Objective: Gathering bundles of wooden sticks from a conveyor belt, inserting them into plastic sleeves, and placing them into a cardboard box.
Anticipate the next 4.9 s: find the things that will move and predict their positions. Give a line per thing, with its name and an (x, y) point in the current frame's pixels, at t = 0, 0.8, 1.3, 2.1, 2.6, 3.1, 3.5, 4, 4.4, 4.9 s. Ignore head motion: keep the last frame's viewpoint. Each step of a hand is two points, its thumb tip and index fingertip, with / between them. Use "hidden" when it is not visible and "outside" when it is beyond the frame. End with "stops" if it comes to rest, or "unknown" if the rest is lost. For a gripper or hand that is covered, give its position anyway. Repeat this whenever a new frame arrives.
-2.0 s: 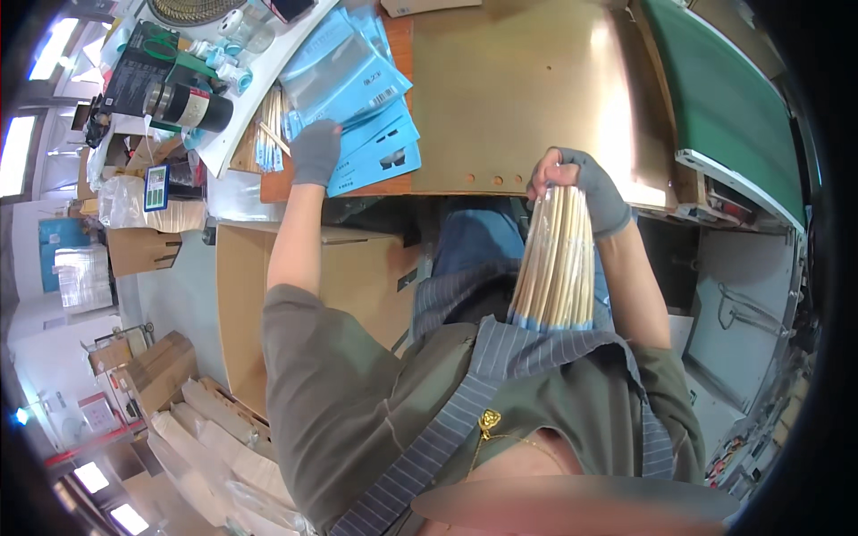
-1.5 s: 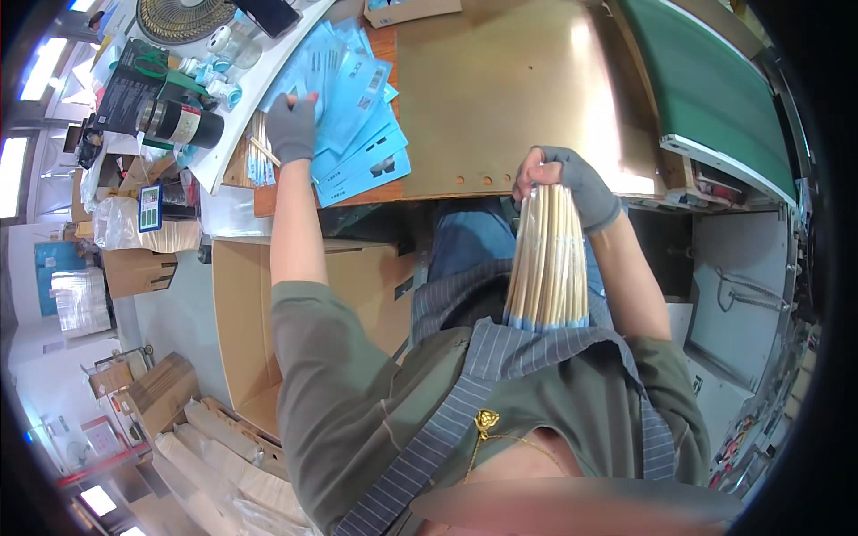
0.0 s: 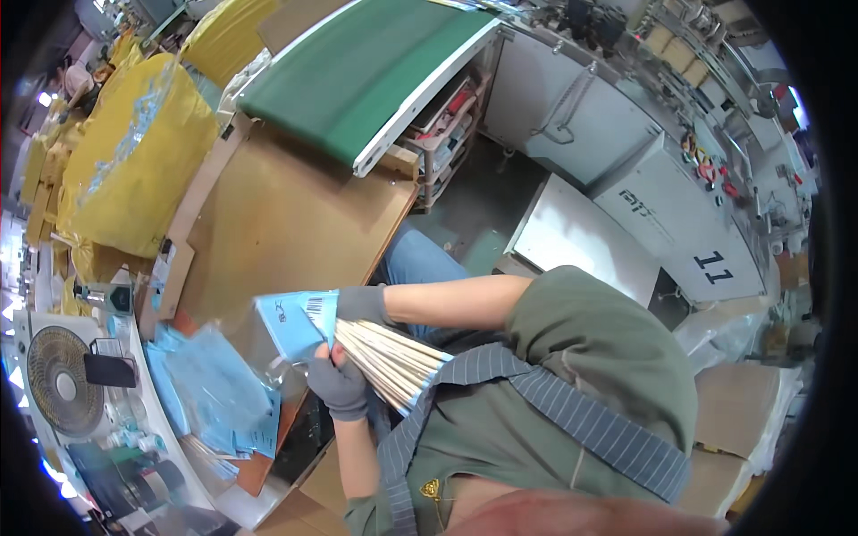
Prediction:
bundle of wrapped wooden sticks: (386, 359) (262, 289) (224, 451) hidden hidden hidden hidden hidden hidden hidden
blue and clear plastic sleeve: (292, 328) (253, 286) (233, 466) hidden hidden hidden hidden hidden hidden hidden
left hand: (338, 345)/(332, 343) (188, 295)/(195, 301) (256, 480)/(250, 448) outside (232, 451)/(229, 439) (305, 217)/(335, 224) (333, 168)/(349, 175) (362, 287)/(374, 290) (301, 288)/(313, 290) (226, 351)/(222, 357)
right hand: (313, 321)/(301, 321) (229, 207)/(227, 208) (289, 503)/(279, 516) (300, 407)/(271, 411) (376, 187)/(376, 161) (392, 124)/(400, 107) (351, 208)/(343, 193) (328, 178)/(326, 195) (277, 186)/(291, 191) (361, 275)/(349, 248)

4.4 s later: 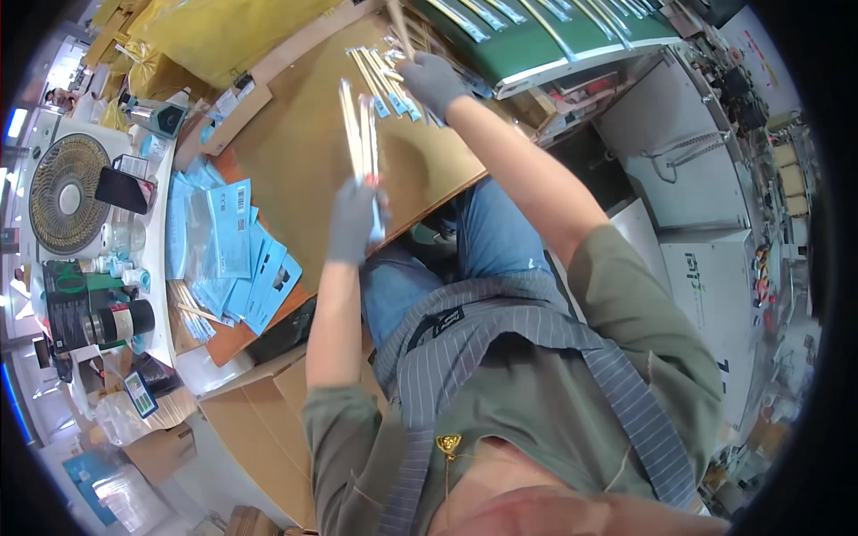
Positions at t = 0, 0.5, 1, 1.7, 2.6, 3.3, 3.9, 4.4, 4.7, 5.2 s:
left hand: (375, 180)/(384, 188) (258, 216)/(251, 220) (318, 174)/(299, 166) unknown
right hand: (395, 72)/(404, 83) (438, 194)/(438, 163) (433, 207)/(433, 169) (455, 207)/(456, 169) (453, 210)/(454, 169) unknown

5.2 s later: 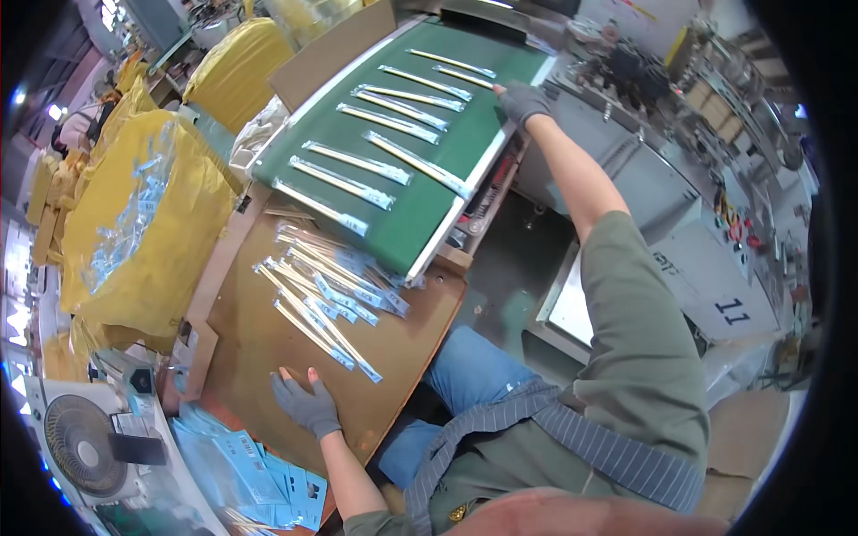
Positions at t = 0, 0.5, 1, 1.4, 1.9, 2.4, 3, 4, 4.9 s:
bundle of wrapped wooden sticks: (326, 285) (326, 285) (326, 285) (328, 290) (344, 300) (397, 411) (249, 374) (421, 453) (444, 428)
blue and clear plastic sleeve: (236, 472) (236, 472) (236, 472) (236, 472) (236, 472) (236, 472) (236, 472) (236, 472) (308, 448)
left hand: (308, 375)/(279, 373) (305, 369)/(282, 369) (311, 336)/(293, 334) (292, 305)/(281, 309) (290, 306)/(284, 307) (409, 428)/(389, 412) (314, 415)/(275, 388) (311, 460)/(301, 456) (359, 411)/(360, 420)
right hand: (485, 91)/(497, 85) (382, 126)/(393, 104) (333, 176)/(349, 151) (290, 256)/(317, 211) (315, 244)/(332, 235) (407, 419)/(397, 411) (296, 428)/(253, 375) (351, 437)/(357, 442) (375, 413)/(361, 407)

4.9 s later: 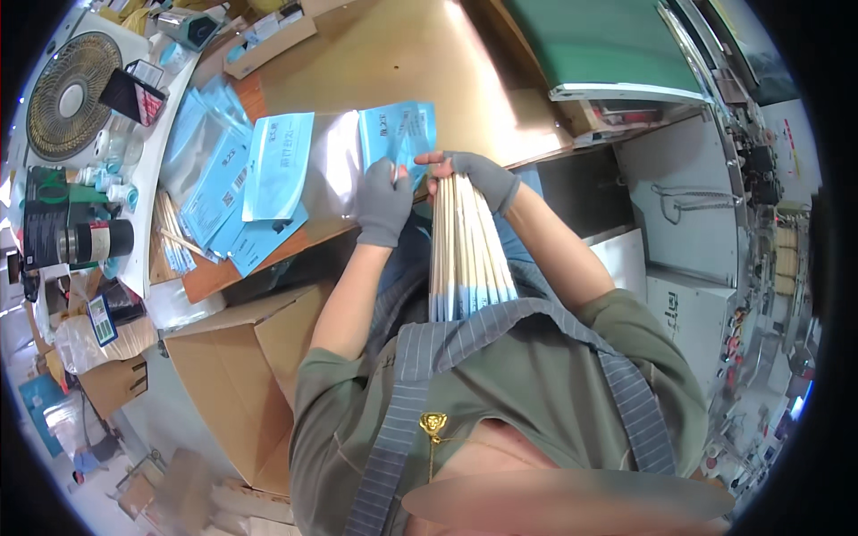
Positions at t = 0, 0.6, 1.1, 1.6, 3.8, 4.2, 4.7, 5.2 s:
bundle of wrapped wooden sticks: (466, 244) (460, 262) (361, 49) (395, 77) hidden hidden hidden hidden
blue and clear plastic sleeve: (335, 161) (403, 161) (361, 47) (363, 63) hidden hidden hidden hidden
blue and clear plastic sleeve: hidden (420, 134) (397, 158) (397, 158) (385, 159) (249, 159) (255, 157) (272, 146)
bundle of wrapped wooden sticks: hidden hidden (472, 58) (472, 58) (472, 58) (472, 58) (472, 58) (438, 59)
left hand: (406, 169)/(397, 180) (422, 244)/(411, 248) (292, 37)/(272, 53) (285, 109)/(326, 133) (352, 172)/(366, 175) (200, 161)/(190, 171) (295, 130)/(275, 115) (411, 95)/(395, 81)
right hand: (436, 170)/(413, 165) (458, 203)/(435, 212) outside outside (429, 211)/(424, 219) (464, 130)/(470, 116) (478, 132)/(473, 116) (445, 77)/(462, 61)

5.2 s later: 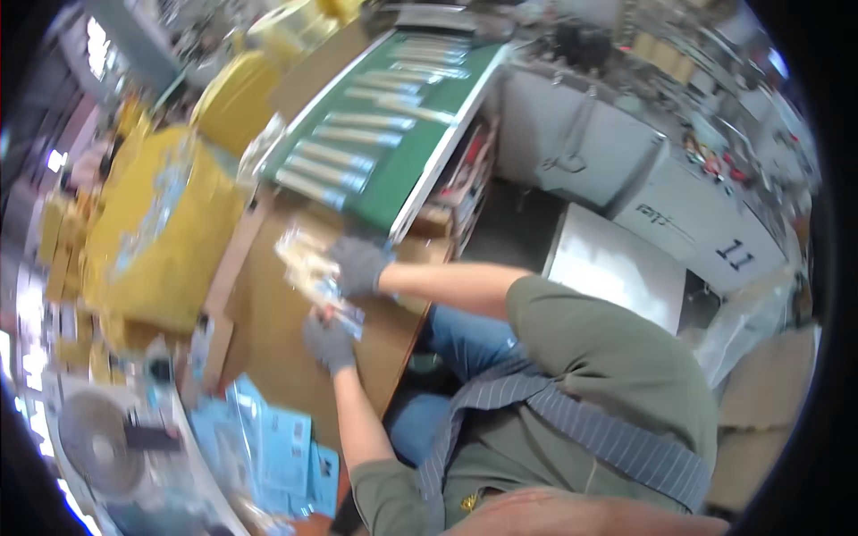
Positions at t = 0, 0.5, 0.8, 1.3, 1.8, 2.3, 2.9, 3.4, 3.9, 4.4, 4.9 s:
bundle of wrapped wooden sticks: (316, 275) (327, 255) stops
left hand: (328, 311)/(309, 310) (314, 288)/(291, 284) (320, 287)/(295, 280) unknown
right hand: (333, 283)/(332, 258) (392, 323)/(389, 314) (396, 324)/(394, 313) (406, 309)/(393, 292) (462, 103)/(490, 90) (417, 98)/(443, 73) (416, 100)/(449, 72) (416, 101)/(446, 73) (411, 91)/(433, 69) (383, 122)/(374, 104) (309, 226)/(331, 199)

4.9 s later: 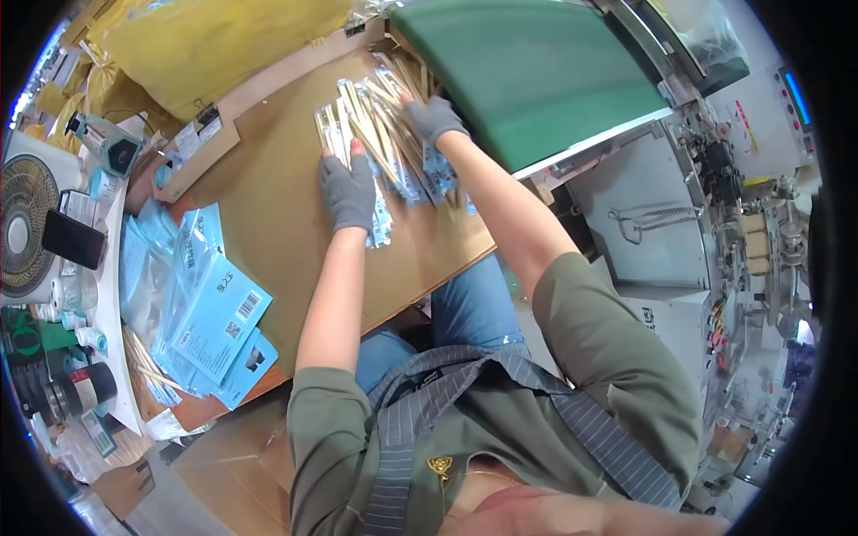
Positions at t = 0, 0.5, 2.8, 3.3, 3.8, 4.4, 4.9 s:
blue and clear plastic sleeve: (208, 295) (208, 295) (292, 304) (384, 301) (318, 292) (359, 321) (440, 376)
bundle of wrapped wooden sticks: (389, 147) (338, 176) (406, 365) (407, 372) (436, 374) (433, 365) (436, 374)
left hand: (354, 146)/(329, 146) (323, 132)/(327, 141) (346, 312)/(332, 316) (384, 341)/(375, 339) (362, 309)/(352, 302) (381, 344)/(384, 326) (411, 401)/(411, 386)
right hand: (390, 104)/(424, 94) (324, 138)/(320, 138) (359, 326)/(337, 300) (358, 329)/(349, 291) (392, 321)/(356, 305) (379, 307)/(371, 315) (457, 350)/(464, 346)

